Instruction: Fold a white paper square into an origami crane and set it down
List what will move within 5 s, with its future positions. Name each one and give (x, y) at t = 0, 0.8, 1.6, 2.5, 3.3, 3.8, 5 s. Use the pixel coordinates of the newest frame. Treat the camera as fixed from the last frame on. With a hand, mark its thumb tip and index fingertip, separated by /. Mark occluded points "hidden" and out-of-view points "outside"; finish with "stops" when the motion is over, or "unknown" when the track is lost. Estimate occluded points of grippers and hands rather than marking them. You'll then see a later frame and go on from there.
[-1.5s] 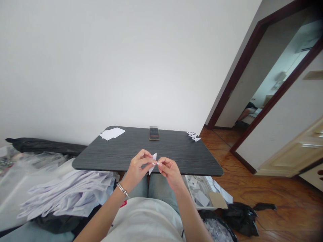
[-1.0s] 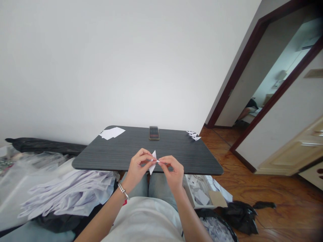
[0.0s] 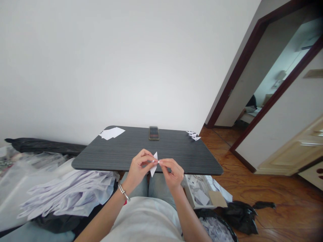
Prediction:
right hand: (162, 165)/(159, 165) (161, 165)/(159, 164) (160, 164)/(159, 165) (161, 164)/(164, 164) (165, 159)/(162, 158) (159, 160)/(158, 163) (162, 158)/(159, 160)

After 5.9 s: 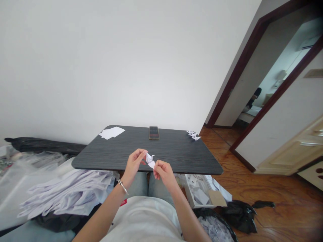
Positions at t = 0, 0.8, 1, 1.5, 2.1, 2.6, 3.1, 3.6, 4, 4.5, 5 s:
white origami paper crane: (150, 160) (151, 160) (151, 160) (151, 162) (152, 165) (153, 164) (153, 163) (152, 166) (152, 167) (152, 165) (151, 163)
left hand: (146, 152)/(148, 154) (148, 153)/(147, 159) (148, 154)/(147, 159) (153, 159)/(149, 165) (152, 161)/(148, 169) (152, 161)/(147, 170) (151, 160)/(146, 168) (153, 165)/(147, 171) (153, 165)/(146, 171) (151, 161)/(146, 169) (147, 157)/(142, 165)
right hand: (154, 167)/(156, 173) (155, 163)/(155, 169) (155, 162)/(156, 168) (155, 162)/(155, 169) (155, 162)/(156, 169) (158, 162)/(160, 170) (157, 161)/(159, 169) (152, 166)/(156, 172) (154, 166)/(158, 173) (154, 165)/(157, 172) (156, 163)/(160, 171)

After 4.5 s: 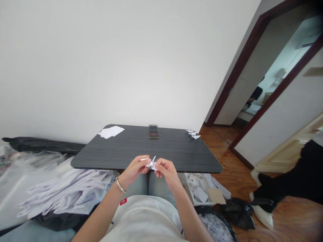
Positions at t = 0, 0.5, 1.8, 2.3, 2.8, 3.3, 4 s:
white origami paper crane: (152, 164) (151, 162) (153, 158) (152, 158) (152, 156) stops
left hand: (151, 160)/(146, 168) (147, 156)/(142, 164) (150, 157)/(149, 156) (150, 156)/(149, 157) (149, 154)/(147, 153) (148, 154)/(148, 153) (147, 154)/(146, 150)
right hand: (155, 164)/(157, 171) (157, 162)/(160, 170) (159, 158)/(160, 167) (156, 160)/(157, 168) (154, 161)/(156, 168) stops

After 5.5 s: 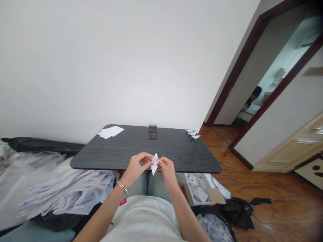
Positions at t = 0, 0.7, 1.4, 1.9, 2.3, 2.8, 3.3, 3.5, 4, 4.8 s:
left hand: (153, 162)/(154, 159) (154, 162)/(154, 164) (154, 160)/(155, 163) (154, 160)/(154, 165) (154, 160)/(155, 163) (154, 159)/(154, 163) (149, 154)/(149, 161) (154, 160)/(152, 167) (153, 159)/(150, 166) (152, 159)/(148, 165)

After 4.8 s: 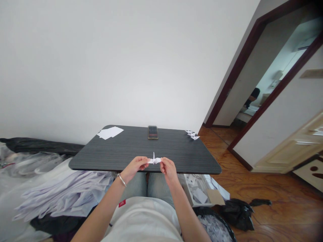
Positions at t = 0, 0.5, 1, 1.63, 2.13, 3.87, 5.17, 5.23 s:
white origami paper crane: (154, 160) (155, 160) (156, 160) (164, 155) (186, 146) (196, 140) stops
left hand: (151, 160)/(148, 166) (151, 160)/(147, 166) (150, 159)/(146, 164) (138, 149)/(138, 152) (136, 146)/(136, 150) stops
right hand: (161, 159)/(162, 164) (162, 159)/(163, 163) (163, 158)/(163, 163) (170, 155)/(171, 159) (192, 147)/(194, 151) (203, 138)/(204, 136) (204, 138)/(203, 143) (204, 138)/(203, 142)

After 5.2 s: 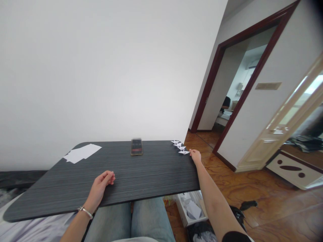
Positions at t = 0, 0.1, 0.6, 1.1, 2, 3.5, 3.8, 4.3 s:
left hand: (114, 173)/(114, 178) (114, 173)/(114, 178) (113, 173)/(114, 178) (113, 173)/(114, 177) (111, 174)/(112, 178) (88, 178)/(78, 170) (73, 170)/(64, 163) (73, 169)/(64, 161)

